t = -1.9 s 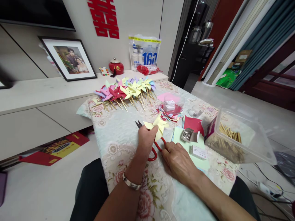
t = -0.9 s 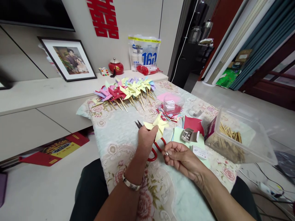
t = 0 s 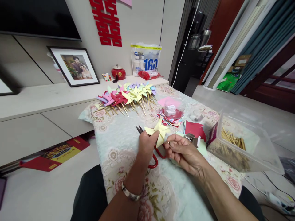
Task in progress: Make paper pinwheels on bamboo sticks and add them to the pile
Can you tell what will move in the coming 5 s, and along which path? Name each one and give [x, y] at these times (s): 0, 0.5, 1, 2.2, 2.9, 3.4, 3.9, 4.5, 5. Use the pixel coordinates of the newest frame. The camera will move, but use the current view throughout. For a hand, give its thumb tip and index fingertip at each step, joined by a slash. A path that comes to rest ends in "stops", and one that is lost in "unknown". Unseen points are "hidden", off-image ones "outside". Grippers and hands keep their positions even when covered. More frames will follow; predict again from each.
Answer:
yellow paper pinwheel: [158, 131] [161, 132] [164, 133] [165, 133] stops
left hand: [160, 131]/[160, 131] [164, 132]/[163, 132] [168, 135]/[166, 134] [168, 133]/[167, 133] [169, 134]/[167, 134] stops
right hand: [169, 143]/[168, 140] [170, 134]/[168, 135] [170, 134]/[168, 137] [172, 133]/[171, 136] [171, 134]/[170, 137] [171, 134]/[170, 136] [170, 134]/[173, 121] [170, 134]/[171, 124] [170, 134]/[170, 127]

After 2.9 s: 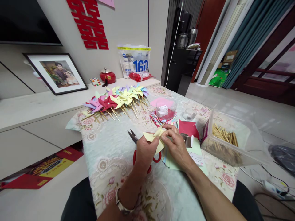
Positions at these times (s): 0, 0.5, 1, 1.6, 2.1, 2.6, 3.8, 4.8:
right hand: [162, 136]/[162, 140] [162, 136]/[161, 139] [161, 137]/[164, 122] [161, 136]/[163, 126] [161, 137]/[161, 129] [161, 137]/[161, 130] stops

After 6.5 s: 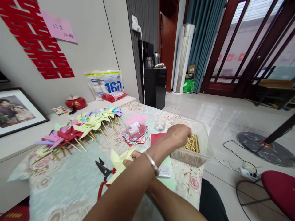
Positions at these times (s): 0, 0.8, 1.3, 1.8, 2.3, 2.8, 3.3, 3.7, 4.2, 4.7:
yellow paper pinwheel: hidden hidden [120, 164] [125, 159] [132, 154] [122, 171] [121, 169] [123, 168] [126, 171] [129, 169]
bamboo stick: hidden hidden hidden [126, 122] [114, 161] [114, 159] [115, 160] [121, 159] [124, 162] [125, 162]

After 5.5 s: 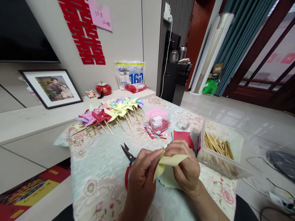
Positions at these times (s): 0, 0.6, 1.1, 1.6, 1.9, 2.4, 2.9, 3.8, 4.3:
left hand: [158, 161]/[165, 149] [152, 168]/[165, 151] [150, 167]/[163, 151] [150, 169]/[162, 154] [150, 172]/[163, 154] [150, 177]/[162, 157] [153, 172]/[164, 157] [155, 176]/[165, 160] [148, 169]/[160, 155]
right hand: [171, 154]/[166, 157] [171, 153]/[165, 157] [170, 154]/[164, 157] [171, 156]/[164, 159] [172, 157]/[165, 159] [173, 157]/[165, 159] [173, 159]/[167, 160] [174, 161]/[170, 161] [168, 157]/[165, 158]

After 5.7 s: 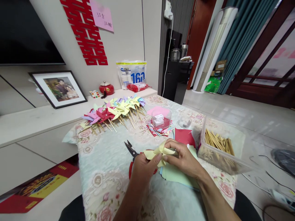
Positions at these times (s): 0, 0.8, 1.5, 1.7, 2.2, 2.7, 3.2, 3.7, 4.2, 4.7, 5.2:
yellow paper pinwheel: [160, 152] [155, 152] [150, 148] [150, 148] [153, 150] [147, 140] [150, 138] [148, 140] [147, 137] [144, 134] [141, 135]
silver thumbtack: hidden hidden hidden hidden hidden [147, 140] [150, 137] [148, 140] [147, 137] [144, 134] [141, 134]
bamboo stick: hidden hidden [147, 164] [148, 163] [151, 164] [148, 158] [153, 160] [152, 164] [153, 159] [156, 144] [152, 148]
left hand: [164, 154]/[161, 158] [158, 151]/[155, 153] [153, 148]/[151, 149] [152, 147]/[151, 147] [157, 149]/[156, 148] [144, 143]/[147, 146] [149, 146]/[137, 140] [149, 148]/[146, 148] [149, 147]/[146, 146] [134, 144]/[129, 136] [151, 145]/[155, 148]
right hand: [163, 156]/[163, 156] [166, 149]/[158, 145] [166, 146]/[164, 136] [161, 149]/[159, 149] [158, 153]/[157, 152] [150, 168]/[154, 174] [147, 170]/[155, 174] [147, 174]/[156, 177] [150, 164]/[157, 173] [161, 148]/[165, 160] [155, 151]/[157, 164]

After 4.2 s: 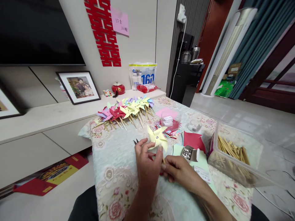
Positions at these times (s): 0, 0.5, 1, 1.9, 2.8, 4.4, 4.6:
yellow paper pinwheel: [157, 137] [155, 134] [152, 135] [140, 110] [143, 106] [142, 109] [142, 109]
bamboo stick: [163, 159] [167, 145] [163, 149] [147, 121] [145, 116] stops
left hand: [160, 148]/[157, 146] [145, 143]/[141, 134] [163, 146]/[165, 149] [146, 147]/[145, 141] [149, 147]/[148, 142] unknown
right hand: [160, 164]/[167, 174] [172, 150]/[175, 162] [166, 152]/[166, 165] [148, 122]/[149, 125] [146, 119]/[148, 119] unknown

